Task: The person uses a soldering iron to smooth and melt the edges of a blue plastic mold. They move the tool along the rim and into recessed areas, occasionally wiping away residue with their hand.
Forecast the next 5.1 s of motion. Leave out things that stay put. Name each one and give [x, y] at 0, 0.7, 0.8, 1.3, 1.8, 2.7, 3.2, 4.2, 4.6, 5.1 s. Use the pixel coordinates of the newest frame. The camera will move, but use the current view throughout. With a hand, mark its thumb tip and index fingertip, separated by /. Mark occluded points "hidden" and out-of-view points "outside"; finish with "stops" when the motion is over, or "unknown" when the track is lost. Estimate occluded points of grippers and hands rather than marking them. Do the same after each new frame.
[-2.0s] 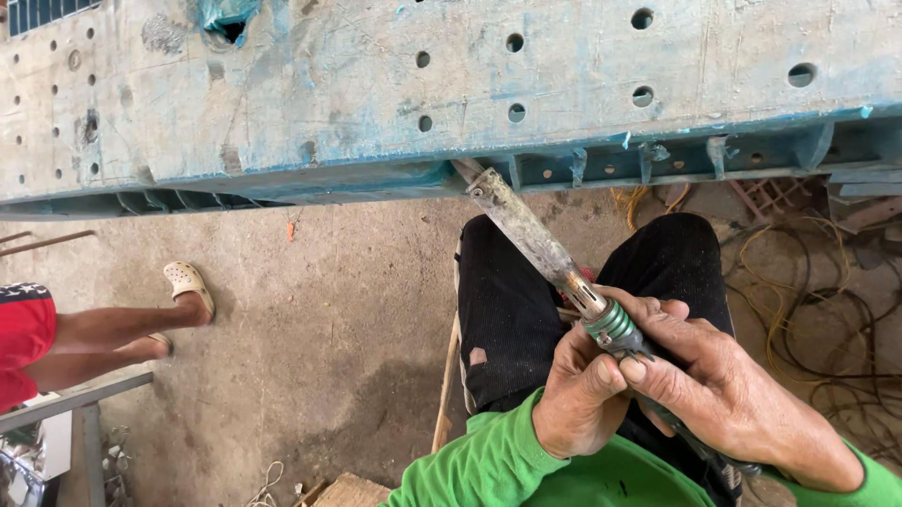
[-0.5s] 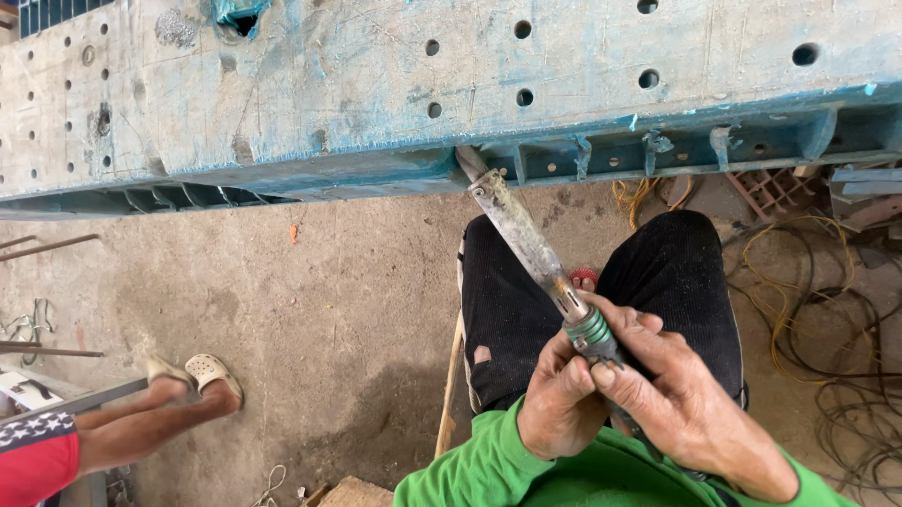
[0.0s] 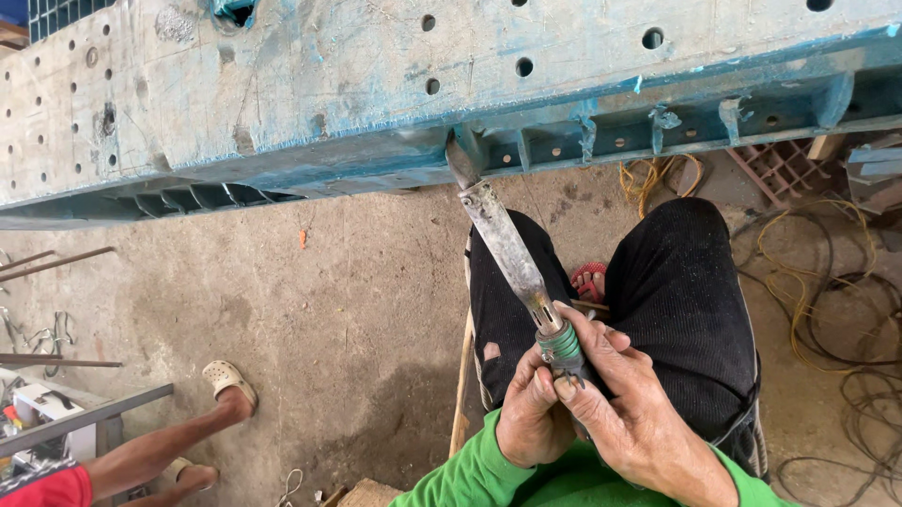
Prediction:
soldering iron with green handle: [543, 307] [543, 298] [546, 301] [568, 291] [595, 246] [594, 199] [593, 238] [600, 232] [596, 257] [581, 284]
left hand: [537, 376]/[589, 327] [533, 365]/[591, 317] [539, 368]/[593, 316] [578, 360]/[614, 308] [625, 306]/[651, 258] [610, 250]/[639, 227] [621, 298]/[644, 257] [620, 290]/[641, 263] [620, 320]/[643, 275] [604, 352]/[636, 295]
right hand: [567, 384]/[567, 312] [561, 373]/[567, 303] [564, 375]/[566, 305] [601, 367]/[585, 302] [651, 311]/[615, 258] [634, 252]/[608, 202] [647, 301]/[607, 258] [646, 288]/[614, 249] [648, 322]/[614, 270] [628, 362]/[594, 295]

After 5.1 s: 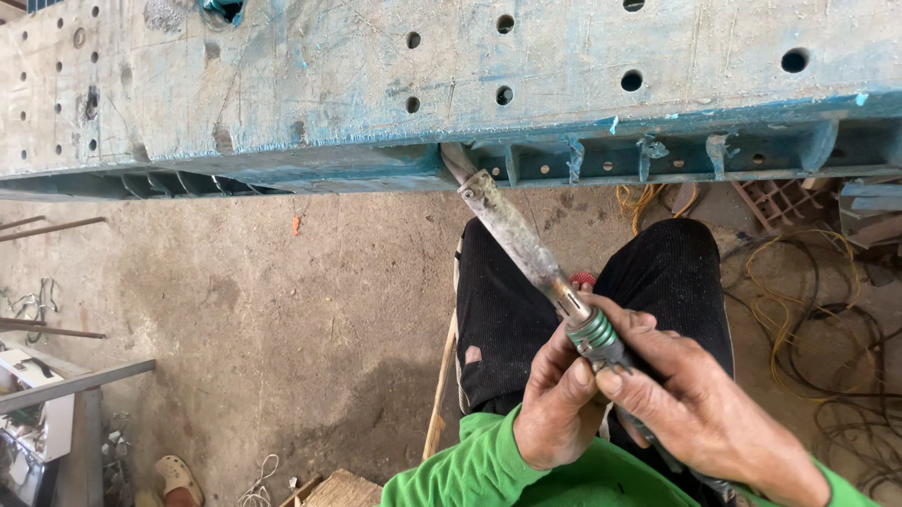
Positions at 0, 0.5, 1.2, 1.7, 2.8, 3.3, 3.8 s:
soldering iron with green handle: [567, 297] [564, 299] [577, 258] [579, 226] [592, 242] [589, 277] [555, 311]
left hand: [582, 369]/[621, 313] [575, 364]/[610, 312] [592, 323]/[619, 289] [590, 287]/[620, 260] [605, 313]/[628, 291] [602, 351]/[615, 327] [503, 429]/[507, 386]
right hand: [607, 380]/[579, 308] [599, 373]/[580, 297] [619, 328]/[596, 269] [615, 288]/[592, 238] [630, 307]/[604, 255] [640, 348]/[617, 290] [580, 393]/[567, 315]

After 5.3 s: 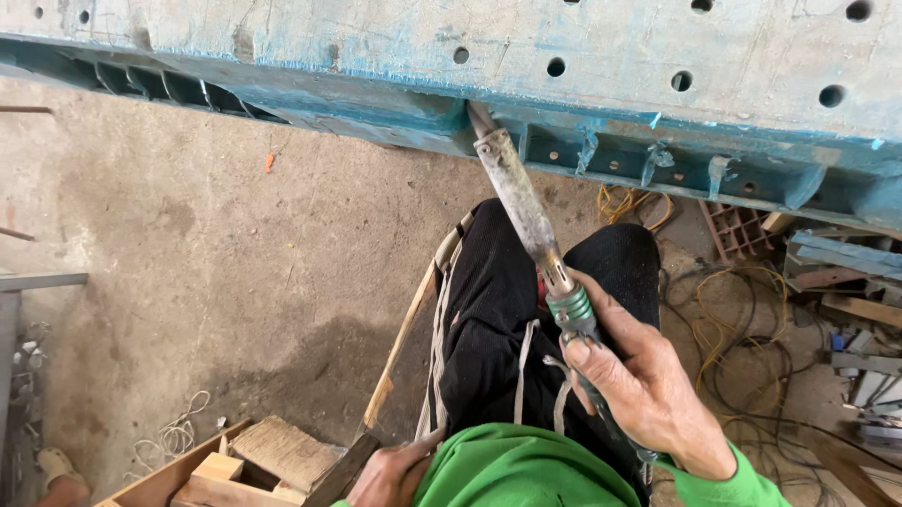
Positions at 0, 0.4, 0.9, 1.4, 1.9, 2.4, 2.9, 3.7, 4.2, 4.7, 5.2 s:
soldering iron with green handle: [554, 270] [558, 238] [563, 287] [555, 294] [523, 294] [533, 271] [527, 275] [525, 256] [518, 254] [489, 239] [465, 225]
left hand: [426, 461]/[437, 435] [466, 424]/[463, 413] [494, 406]/[496, 377] [483, 393]/[490, 368] [482, 379]/[493, 356] [474, 386]/[486, 366] [416, 428]/[433, 405] [529, 314]/[563, 283] [522, 313]/[550, 283] [491, 294]/[519, 273] [472, 278]/[498, 255]
right hand: [569, 347]/[555, 283] [575, 310]/[572, 246] [576, 367]/[573, 296] [564, 376]/[569, 305] [519, 369]/[531, 301] [534, 356]/[546, 285] [523, 343]/[546, 282] [541, 329]/[550, 274] [532, 330]/[539, 268] [505, 311]/[506, 243] [480, 297]/[475, 226]

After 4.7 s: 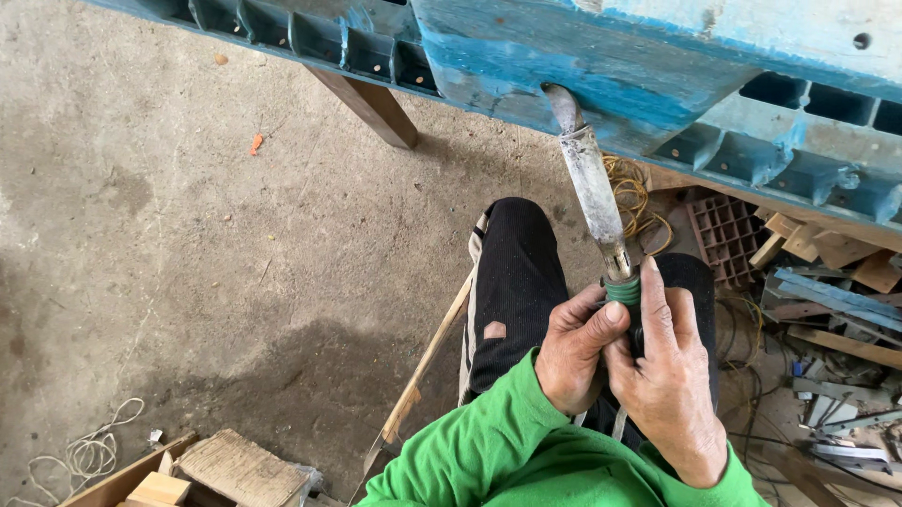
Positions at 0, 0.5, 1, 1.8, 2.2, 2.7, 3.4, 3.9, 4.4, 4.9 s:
soldering iron with green handle: [613, 253] [589, 236] [567, 232] [564, 228] [566, 227] [601, 241] [579, 234] [611, 249] [641, 282] [877, 432]
left hand: [615, 310]/[637, 291] [591, 292]/[612, 271] [572, 300]/[604, 274] [562, 292]/[603, 284] [564, 289]/[605, 281] [594, 308]/[627, 305] [573, 295]/[617, 286] [607, 313]/[643, 302] [653, 343]/[691, 328] [862, 352]/[884, 294]
right hand: [616, 329]/[650, 259] [594, 313]/[624, 237] [582, 335]/[604, 248] [570, 336]/[597, 259] [572, 333]/[595, 258] [598, 349]/[631, 276] [582, 330]/[607, 263] [610, 351]/[645, 279] [642, 383]/[686, 320] [810, 484]/[840, 429]

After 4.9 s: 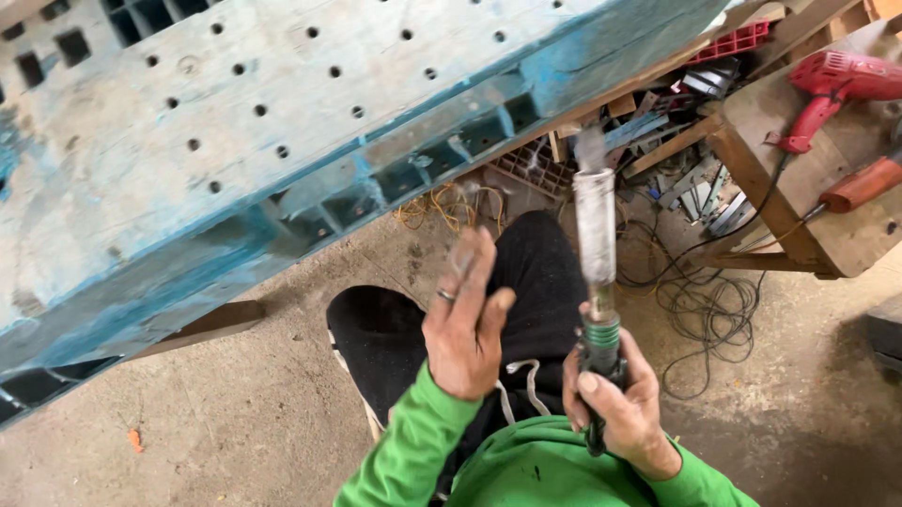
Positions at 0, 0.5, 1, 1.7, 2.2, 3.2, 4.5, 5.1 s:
soldering iron with green handle: [599, 296] [712, 274] [721, 281] [704, 265] [722, 265] [638, 188] [450, 195] [536, 231]
large blue plastic pallet mold: [183, 190] [183, 190] [183, 190] [183, 190] [183, 190] [183, 190] [174, 176] [84, 229]
left hand: [504, 288]/[482, 239] [595, 145]/[563, 76] [607, 116]/[636, 45] [552, 144]/[463, 93] [567, 110]/[493, 74] [393, 256]/[303, 259] outside outside
right hand: [589, 377]/[589, 308] [670, 346]/[687, 288] [676, 344]/[694, 294] [675, 338]/[677, 275] [692, 340]/[695, 276] [602, 275]/[617, 201] [444, 193]/[451, 201] [517, 312]/[514, 236]

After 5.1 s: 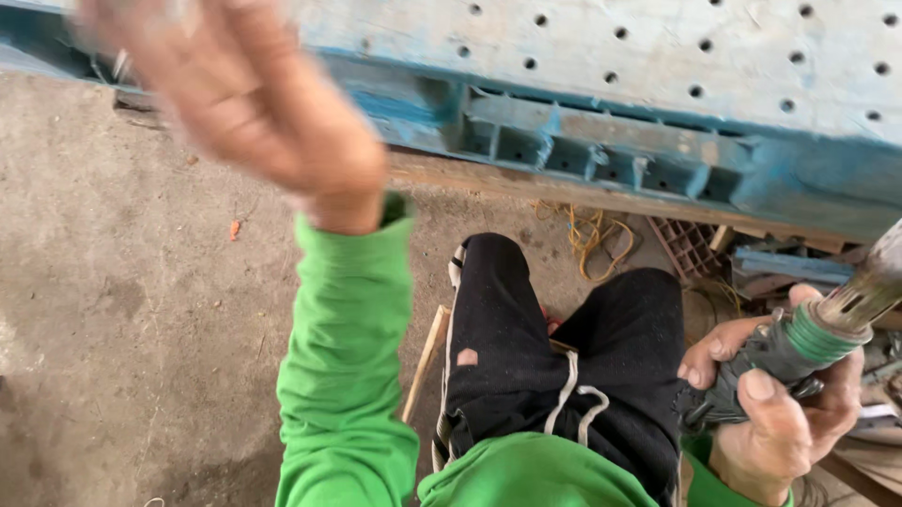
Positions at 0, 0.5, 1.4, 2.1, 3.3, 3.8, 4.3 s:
soldering iron with green handle: [846, 310] [721, 404] [783, 446] [856, 504] [688, 376] [690, 371] [696, 367]
large blue plastic pallet mold: [416, 49] [362, 5] [574, 18] [573, 62] [386, 75] stops
left hand: [277, 2]/outside [596, 17]/outside [644, 197]/[639, 156] [804, 271]/outside [686, 427]/[715, 404] [687, 415]/[718, 407] [694, 407]/[726, 397]
right hand: [758, 363]/[799, 298] [683, 458]/[703, 401] [731, 500]/[753, 457] outside/[803, 489] [667, 438]/[719, 409] [670, 432]/[722, 407] [681, 426]/[733, 399]

